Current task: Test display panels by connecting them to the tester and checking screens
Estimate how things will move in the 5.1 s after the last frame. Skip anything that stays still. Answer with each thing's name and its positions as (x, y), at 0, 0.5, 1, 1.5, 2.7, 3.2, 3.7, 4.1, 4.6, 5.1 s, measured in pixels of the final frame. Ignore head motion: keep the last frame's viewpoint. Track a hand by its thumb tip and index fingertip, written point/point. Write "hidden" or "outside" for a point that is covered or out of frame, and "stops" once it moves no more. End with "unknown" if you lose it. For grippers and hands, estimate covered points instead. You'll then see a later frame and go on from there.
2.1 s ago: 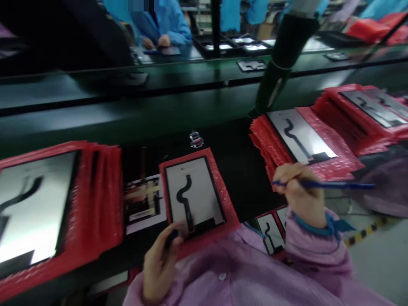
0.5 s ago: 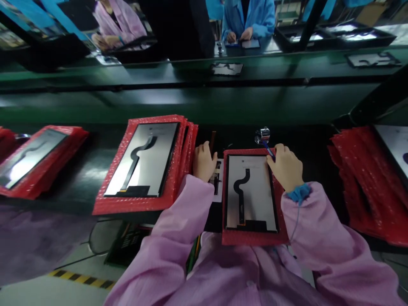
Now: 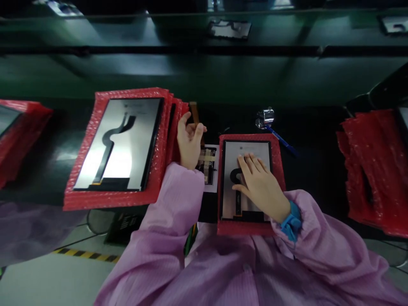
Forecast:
orange tester flex cable: (194, 116) (206, 131) (214, 143) (221, 160) (222, 164) (222, 163) (224, 164) (224, 164) (224, 165) (208, 156)
left hand: (202, 124)/(194, 116) (208, 127)/(209, 126) (217, 141)/(219, 146) (222, 158)/(221, 162) (222, 162)/(220, 168) (222, 162)/(220, 167) (224, 165)/(220, 168) (225, 165)/(222, 168) (225, 164)/(222, 166) (209, 181)/(211, 172)
right hand: (233, 187)/(238, 157) (232, 180)/(242, 146) (232, 169)/(232, 181) (227, 170)/(231, 177) (228, 168)/(228, 174) (228, 168)/(227, 173) (228, 169)/(228, 174) (227, 169)/(228, 175) (226, 169)/(227, 174) (251, 152)/(241, 155)

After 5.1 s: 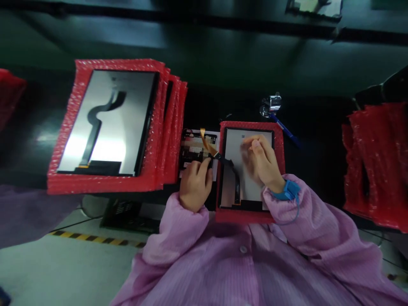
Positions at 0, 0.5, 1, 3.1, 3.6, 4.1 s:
display panel with black ribbon: (247, 170) (247, 170) (247, 171) hidden hidden (223, 142)
left hand: (208, 169)/(210, 160) (209, 169)/(213, 158) (226, 206)/(229, 190) unknown
right hand: (255, 141)/(244, 144) (268, 146)/(259, 145) (263, 208)/(270, 180) (243, 181)/(278, 133) (215, 153)/(207, 127) (292, 125)/(289, 92)

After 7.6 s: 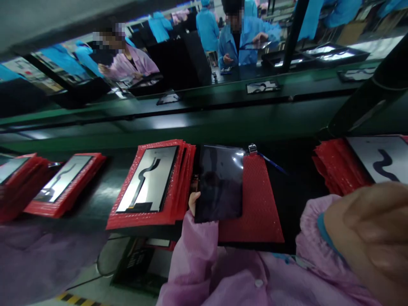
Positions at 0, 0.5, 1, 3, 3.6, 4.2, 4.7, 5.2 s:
display panel with black ribbon: hidden hidden (229, 192) hidden (246, 197) stops
orange tester flex cable: hidden hidden hidden (208, 182) (208, 182) (208, 179) (208, 179) (208, 163)

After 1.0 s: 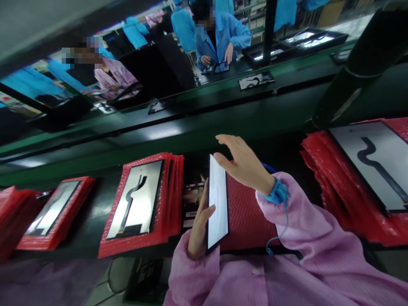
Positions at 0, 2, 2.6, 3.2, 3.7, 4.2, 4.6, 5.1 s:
display panel with black ribbon: (217, 202) hidden (237, 202) (237, 202) (237, 202) (237, 202) (239, 200) (232, 209)
red bubble wrap sleeve: (245, 212) (245, 212) (245, 212) (245, 212) (245, 212) (245, 212) (240, 207) (232, 215)
orange tester flex cable: hidden (198, 192) (198, 192) (199, 187) (199, 188) (197, 171) stops
left hand: (214, 203)/(209, 183) (214, 224)/(213, 209) (207, 215)/(210, 210) (208, 200)/(211, 203) (208, 199)/(211, 202) unknown

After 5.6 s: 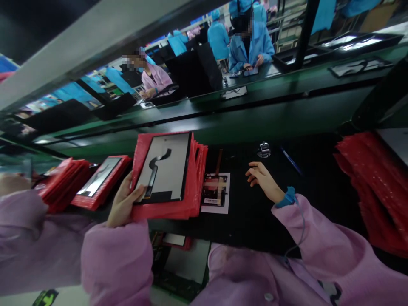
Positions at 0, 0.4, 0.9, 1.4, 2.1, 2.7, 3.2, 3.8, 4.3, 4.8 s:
display panel with black ribbon: (397, 143) (397, 143) (397, 143) (397, 143) outside (263, 198) (256, 198) (255, 192) stops
red bubble wrap sleeve: outside outside outside outside outside (278, 217) (258, 207) (257, 200) stops
left hand: (148, 181)/(141, 170) (149, 182)/(141, 180) (271, 235)/(268, 237) (293, 239)/(292, 244) (395, 190)/(390, 193) (256, 203)/(249, 194) (233, 199)/(232, 192) (241, 224)/(242, 206) (226, 166)/(222, 158) (217, 167)/(213, 154)
right hand: (248, 168)/(249, 165) (247, 174)/(245, 173) (249, 186)/(245, 185) outside outside/(405, 236) (290, 217)/(292, 197) (276, 203)/(281, 182) (276, 198)/(278, 184) (243, 192)/(243, 172) (243, 198)/(242, 174)

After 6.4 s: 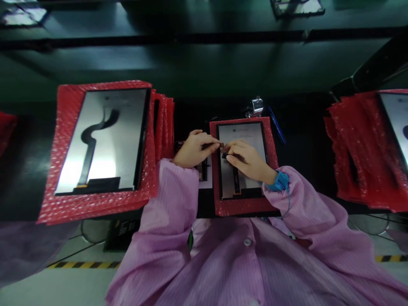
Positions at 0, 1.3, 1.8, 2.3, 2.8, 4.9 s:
display panel with black ribbon: (244, 161) (244, 161) (244, 161) (244, 161) (244, 161) (202, 167)
left hand: (218, 146)/(220, 148) (220, 152)/(218, 157) (221, 152)/(219, 157) (222, 153)/(218, 156) (210, 140)/(213, 141) (193, 177)/(187, 166)
right hand: (227, 157)/(232, 163) (225, 154)/(226, 159) (224, 154)/(225, 159) (224, 154)/(225, 159) (232, 146)/(227, 150) (203, 228)/(204, 179)

